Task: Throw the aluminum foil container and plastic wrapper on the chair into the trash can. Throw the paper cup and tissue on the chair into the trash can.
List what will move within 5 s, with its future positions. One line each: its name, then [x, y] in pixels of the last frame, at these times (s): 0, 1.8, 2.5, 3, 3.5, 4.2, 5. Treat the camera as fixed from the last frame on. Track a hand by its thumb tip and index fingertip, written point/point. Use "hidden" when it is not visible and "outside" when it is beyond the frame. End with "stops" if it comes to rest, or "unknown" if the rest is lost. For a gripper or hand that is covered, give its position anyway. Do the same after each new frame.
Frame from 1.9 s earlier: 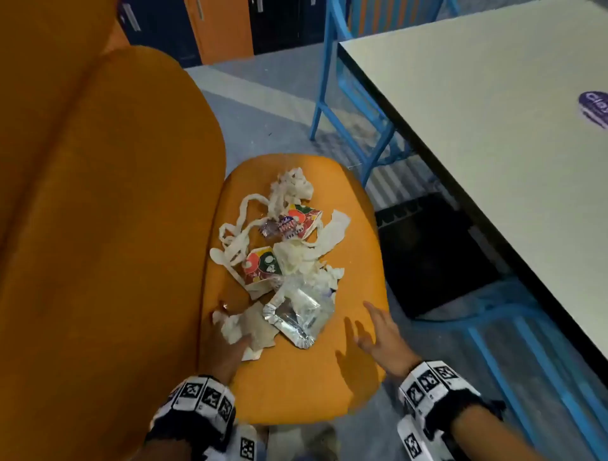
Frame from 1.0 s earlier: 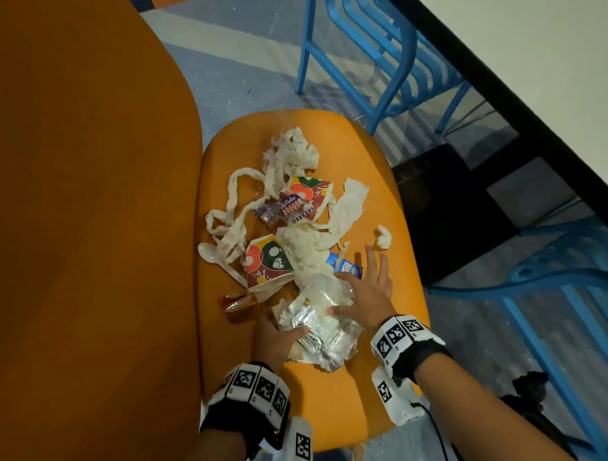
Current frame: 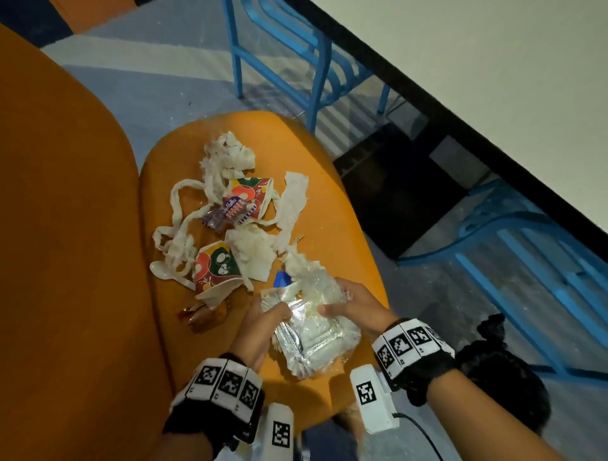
aluminum foil container with plastic wrapper: [312, 325] [544, 413] stops
flattened red and green paper cup: [217, 268] [217, 268] [217, 268] [214, 271] [208, 280] [201, 312] [186, 306]
flattened red and green paper cup: [251, 197] [251, 197] [251, 197] [252, 218] [263, 213] [235, 276] [265, 245]
white plastic spoon: [165, 273] [165, 273] [165, 273] [165, 273] [175, 263] [167, 305] [140, 297]
white paper napkins: [253, 250] [253, 250] [253, 250] [253, 250] [253, 250] [231, 249] [284, 280]
long twisted tissue strip: [180, 228] [180, 228] [180, 228] [180, 228] [180, 228] [180, 228] [172, 239]
orange plastic wrapper: [202, 315] [202, 315] hidden hidden hidden hidden [225, 299]
left hand: [296, 312]/[287, 287] [457, 388]/[431, 355] [200, 256]/[163, 262] [227, 264]/[181, 279] [219, 271]/[197, 276] [213, 298]/[187, 311] [197, 298]/[173, 299]
right hand: [319, 310]/[319, 288] [465, 408]/[452, 381] [266, 194]/[282, 168] [248, 225]/[262, 207] [263, 221]/[270, 207] [238, 272]/[242, 241] [262, 249]/[267, 231]

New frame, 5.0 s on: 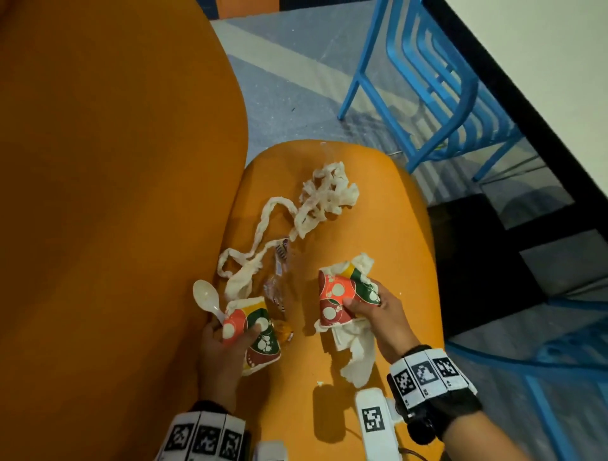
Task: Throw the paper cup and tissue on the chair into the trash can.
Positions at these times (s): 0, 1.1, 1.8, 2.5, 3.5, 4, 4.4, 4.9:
flattened red and green paper cup: [253, 333] [259, 336] [315, 393] [272, 267] [449, 444] outside outside hidden
flattened red and green paper cup: [345, 296] [299, 277] [401, 323] [306, 273] [490, 441] outside outside outside
white plastic spoon: [208, 298] [203, 316] [273, 309] [261, 228] [440, 354] outside outside outside
white paper napkins: [354, 344] [320, 312] [405, 376] [314, 323] outside outside outside outside
long twisted tissue strip: [255, 249] [245, 252] [301, 272] [284, 234] [469, 363] outside outside outside
striped cracker wrapper: [278, 276] [278, 276] [278, 276] [333, 253] hidden hidden hidden hidden
orange plastic wrapper: [282, 332] hidden [358, 369] hidden [527, 390] outside hidden hidden
left hand: [262, 325]/[235, 312] [265, 328]/[245, 312] [325, 382]/[312, 344] [286, 263]/[262, 244] [454, 423]/[452, 389] outside outside outside
right hand: [342, 300]/[349, 279] [297, 280]/[299, 263] [400, 326]/[398, 304] [303, 273]/[310, 259] [484, 442]/[481, 413] outside outside outside

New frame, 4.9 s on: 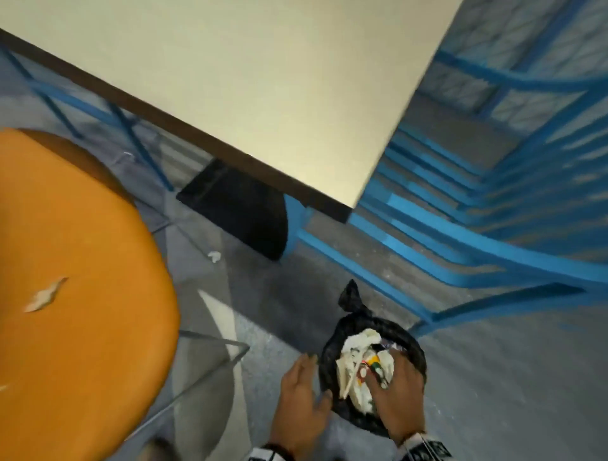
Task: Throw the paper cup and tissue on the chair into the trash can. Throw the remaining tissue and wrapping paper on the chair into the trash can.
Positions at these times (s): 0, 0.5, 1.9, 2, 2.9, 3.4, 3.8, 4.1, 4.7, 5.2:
crumpled white tissue wad: outside outside outside outside outside [2, 250] [13, 253] [43, 248] [278, 322] [407, 386]
small red wrapper scrap: outside outside outside outside outside outside outside outside [176, 342] [374, 347]
left hand: [330, 382]/[311, 342] outside outside outside outside outside outside outside [155, 345]/[144, 344] [382, 349]/[381, 348]
right hand: [363, 376]/[385, 354] [29, 299]/[21, 270] outside outside outside outside/[1, 224] outside/[3, 231] [8, 240]/[21, 229] [261, 325]/[273, 307] [421, 386]/[428, 378]

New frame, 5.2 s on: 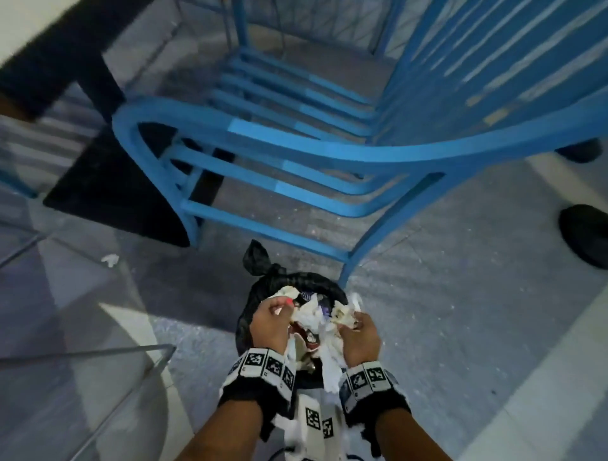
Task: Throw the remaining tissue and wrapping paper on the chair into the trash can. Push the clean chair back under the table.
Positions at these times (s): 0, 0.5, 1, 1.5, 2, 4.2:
crumpled white tissue wad: [336, 333] [316, 333] [288, 324] [309, 317] stops
left hand: [291, 303]/[290, 302] [281, 330]/[287, 298] [164, 375]/[106, 314] unknown
right hand: [342, 328]/[350, 318] [315, 333]/[323, 309] [252, 363]/[259, 309] outside outside unknown

